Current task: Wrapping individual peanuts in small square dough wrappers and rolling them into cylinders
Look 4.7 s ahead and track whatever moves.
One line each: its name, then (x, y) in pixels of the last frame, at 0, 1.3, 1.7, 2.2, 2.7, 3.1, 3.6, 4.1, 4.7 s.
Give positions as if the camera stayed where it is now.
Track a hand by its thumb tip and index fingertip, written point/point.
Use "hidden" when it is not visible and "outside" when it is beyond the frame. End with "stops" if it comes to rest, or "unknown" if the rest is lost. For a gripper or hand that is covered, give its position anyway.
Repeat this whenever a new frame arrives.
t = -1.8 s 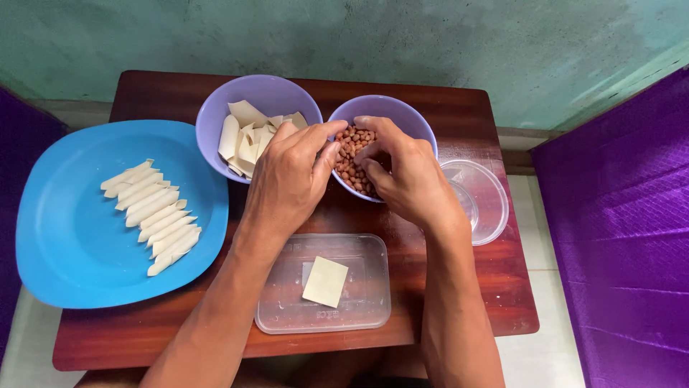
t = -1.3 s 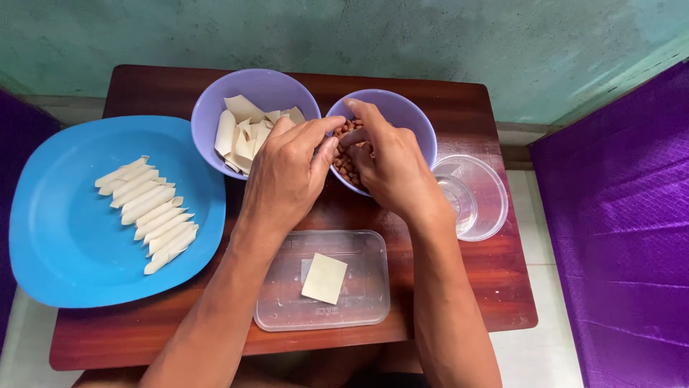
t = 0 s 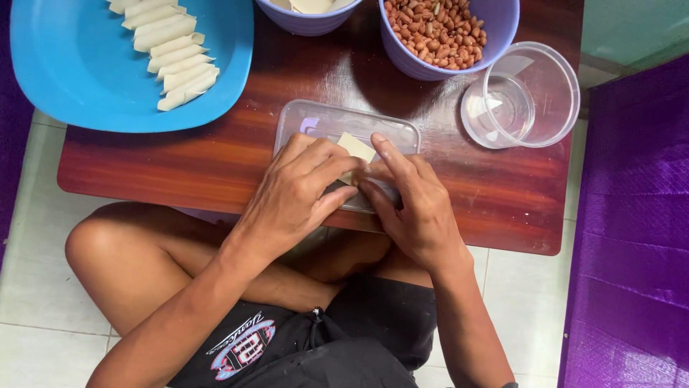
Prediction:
left hand: (355, 188)/(356, 168) (358, 169)/(358, 158) (348, 178)/(350, 173) (348, 175)/(351, 176) (348, 171)/(353, 168) (352, 172)/(343, 175) (355, 170)/(348, 165) (352, 168)/(352, 163) (349, 165)/(346, 163)
right hand: (367, 184)/(380, 142) (362, 179)/(375, 127) (362, 176)/(378, 126) (365, 176)/(381, 124) (380, 166)/(395, 118) (379, 167)/(397, 118) (364, 174)/(383, 124) (362, 170)/(383, 119) (371, 172)/(386, 117)

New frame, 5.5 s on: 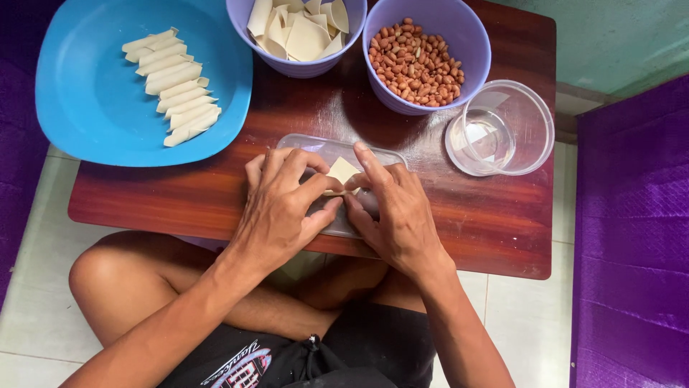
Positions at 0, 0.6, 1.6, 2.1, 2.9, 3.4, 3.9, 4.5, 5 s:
left hand: (339, 202)/(336, 190) (337, 191)/(333, 188) (340, 188)/(338, 183) (346, 182)/(338, 181) (343, 179)/(337, 174) (345, 178)/(337, 171) (342, 184)/(334, 179) (340, 180)/(332, 175) (337, 177)/(329, 172)
right hand: (351, 196)/(361, 147) (348, 195)/(356, 145) (354, 187)/(356, 129) (355, 191)/(357, 132) (362, 186)/(368, 125) (358, 181)/(360, 125) (350, 189)/(354, 129) (348, 184)/(346, 128) (344, 180)/(344, 126)

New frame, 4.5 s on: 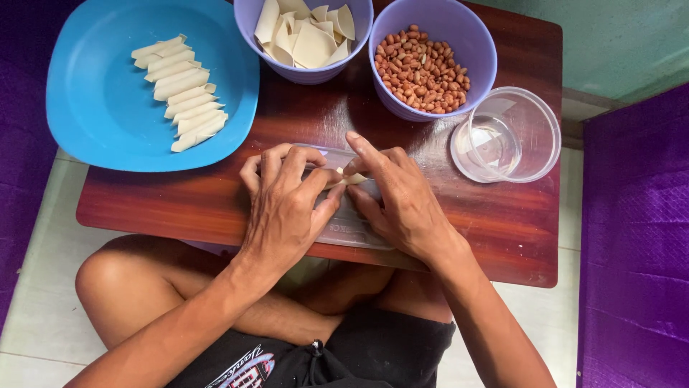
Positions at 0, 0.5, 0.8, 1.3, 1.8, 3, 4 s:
square dough wrapper: (346, 179) (346, 177) (335, 176) (350, 185) (395, 185) (462, 154) (435, 171)
left hand: (342, 186)/(335, 181) (340, 183)/(332, 178) (325, 197)/(335, 198) (356, 185)/(365, 190) (395, 185)/(398, 200) (462, 154)/(456, 172) (433, 170)/(427, 191)
right hand: (351, 189)/(349, 134) (346, 186)/(347, 132) (343, 182)/(357, 121) (356, 189)/(401, 156) (455, 215)/(501, 177) (468, 192)/(513, 163) (507, 205)/(526, 181)

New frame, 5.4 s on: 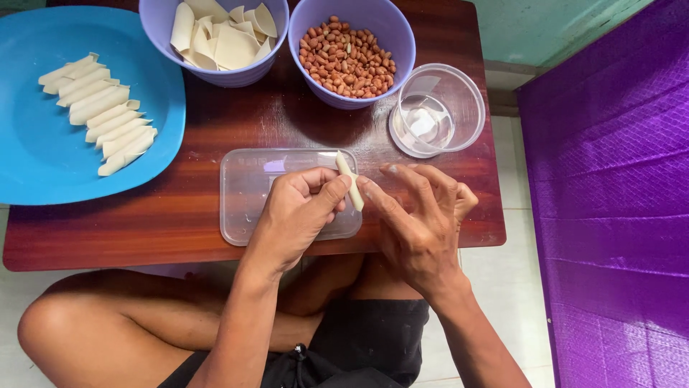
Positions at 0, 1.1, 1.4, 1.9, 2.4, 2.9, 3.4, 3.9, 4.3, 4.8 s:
square dough wrapper: (350, 180) (333, 176) (270, 165) (67, 145) (3, 51) (56, 52) (50, 57) (58, 58) stops
left hand: (347, 178)/(354, 200) (335, 174)/(336, 184) (267, 164)/(271, 174) (48, 145)/(69, 149) outside (26, 63)/(21, 32) (23, 57)/(13, 30) (21, 58)/(17, 32) stops
right hand: (376, 198)/(361, 182) (364, 206)/(380, 148) (302, 198)/(311, 136) (38, 163)/(37, 73) (23, 48)/outside (67, 51)/outside (57, 40)/outside (67, 45)/outside (69, 47)/outside (64, 43)/outside

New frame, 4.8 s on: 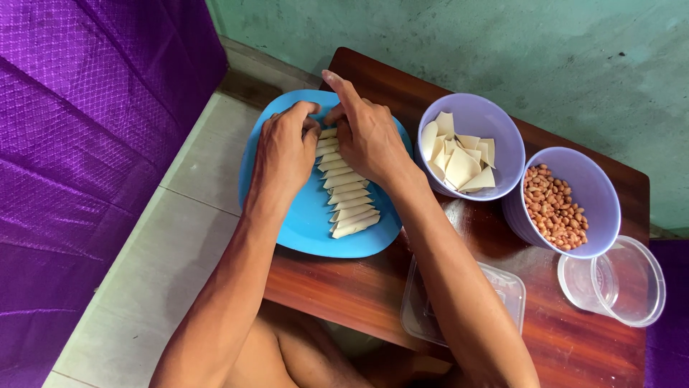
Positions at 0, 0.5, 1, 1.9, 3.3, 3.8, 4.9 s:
left hand: (312, 129)/(320, 112) (311, 128)/(316, 108) (314, 129)/(319, 111) (452, 284)/(457, 264) (478, 140)/(482, 138) (461, 163)/(467, 154) (442, 151)/(443, 136)
right hand: (343, 125)/(323, 76) (355, 125)/(328, 77) (355, 129)/(328, 77) (516, 295)/(530, 306) (621, 192)/(580, 217) (545, 203)/(558, 170) (500, 219)/(530, 167)

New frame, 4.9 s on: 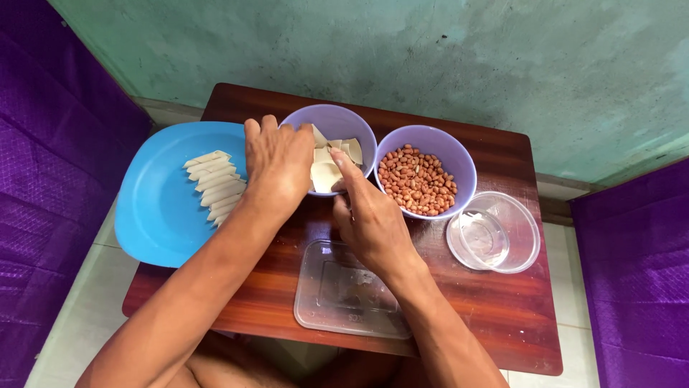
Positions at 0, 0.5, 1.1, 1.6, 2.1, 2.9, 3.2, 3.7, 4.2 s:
square dough wrapper: hidden (322, 158) (380, 267) (391, 280) (396, 288) (398, 296) (395, 286) (385, 281) (391, 283)
left hand: (300, 151)/(304, 139) (302, 155)/(320, 146) (383, 274)/(386, 232) (382, 284)/(383, 240) (381, 297)/(383, 255) (396, 276)/(414, 261) (389, 270)/(404, 257) (401, 292)/(402, 258) (381, 274)/(384, 244)
right hand: (341, 198)/(334, 145) (354, 188)/(380, 141) (405, 259)/(433, 235) (409, 275)/(440, 245) (422, 275)/(441, 251) (428, 279)/(436, 251) (410, 284)/(434, 249) (402, 289)/(436, 251) (415, 276)/(442, 250)

